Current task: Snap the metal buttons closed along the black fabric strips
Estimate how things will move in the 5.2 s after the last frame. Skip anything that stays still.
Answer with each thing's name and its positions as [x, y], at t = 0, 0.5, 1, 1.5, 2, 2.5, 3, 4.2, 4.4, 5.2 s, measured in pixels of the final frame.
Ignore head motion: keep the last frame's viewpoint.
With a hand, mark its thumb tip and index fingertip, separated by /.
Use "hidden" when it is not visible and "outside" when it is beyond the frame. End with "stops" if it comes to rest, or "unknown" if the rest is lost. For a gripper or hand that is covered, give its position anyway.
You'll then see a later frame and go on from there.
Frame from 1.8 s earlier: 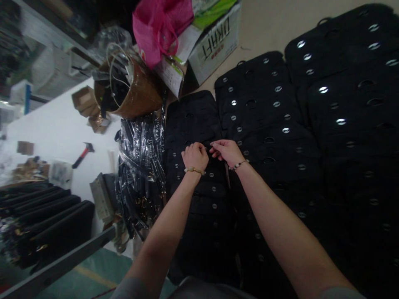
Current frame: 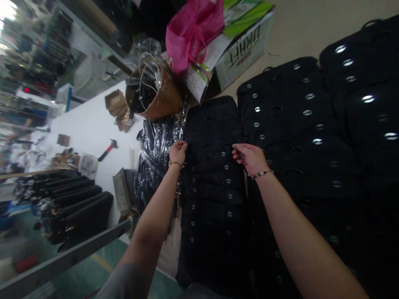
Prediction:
handful of small metal washers: [238, 154] [237, 156] [236, 151] [236, 146] [235, 142] [233, 141] hidden [232, 141] stops
left hand: [186, 144]/[186, 144] [190, 145]/[189, 145] [190, 144]/[191, 145] [206, 139]/[207, 134] [217, 138]/[218, 136] [220, 138]/[220, 138] [227, 136]/[230, 133] [192, 130]/[194, 128] [193, 130]/[196, 129] [224, 131]/[227, 129]
right hand: [236, 146]/[233, 146] [233, 146]/[232, 147] [226, 135]/[225, 137] [224, 136]/[223, 138] [233, 135]/[229, 131] [232, 135]/[229, 133] [228, 135]/[225, 137] [229, 134]/[227, 133] [229, 135]/[227, 133] [227, 133]/[228, 137]

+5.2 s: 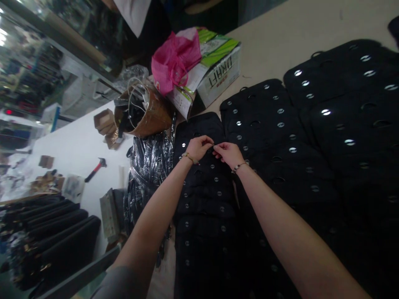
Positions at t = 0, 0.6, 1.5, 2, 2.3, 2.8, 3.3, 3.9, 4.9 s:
round silver metal washer: [213, 145] [213, 134] [212, 138] stops
left hand: [211, 144]/[213, 142] [213, 138]/[214, 135] [181, 137]/[182, 136] [182, 136]/[182, 137] [183, 136]/[183, 136] [183, 135]/[183, 135] [182, 136]/[183, 136] [185, 138]/[184, 134] [183, 137]/[182, 139]

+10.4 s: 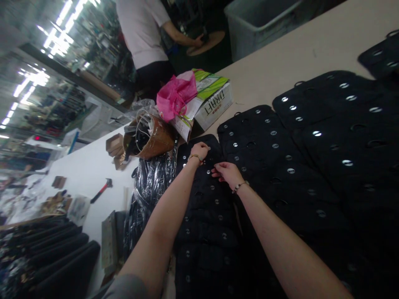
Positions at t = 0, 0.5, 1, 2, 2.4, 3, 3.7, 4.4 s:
round silver metal washer: hidden hidden hidden hidden hidden hidden [215, 162] [203, 139]
left hand: [208, 148]/[208, 149] [208, 149]/[208, 149] [208, 152]/[210, 150] [183, 149]/[184, 148] [182, 147]/[182, 147] [214, 163]/[218, 161] [215, 163]/[215, 164] [202, 140]/[203, 139]

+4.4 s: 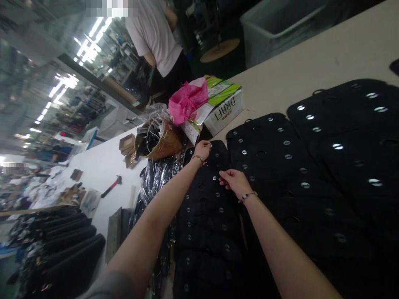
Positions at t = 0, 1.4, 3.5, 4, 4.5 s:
left hand: [210, 145]/[211, 144] [212, 159]/[212, 154] outside outside unknown

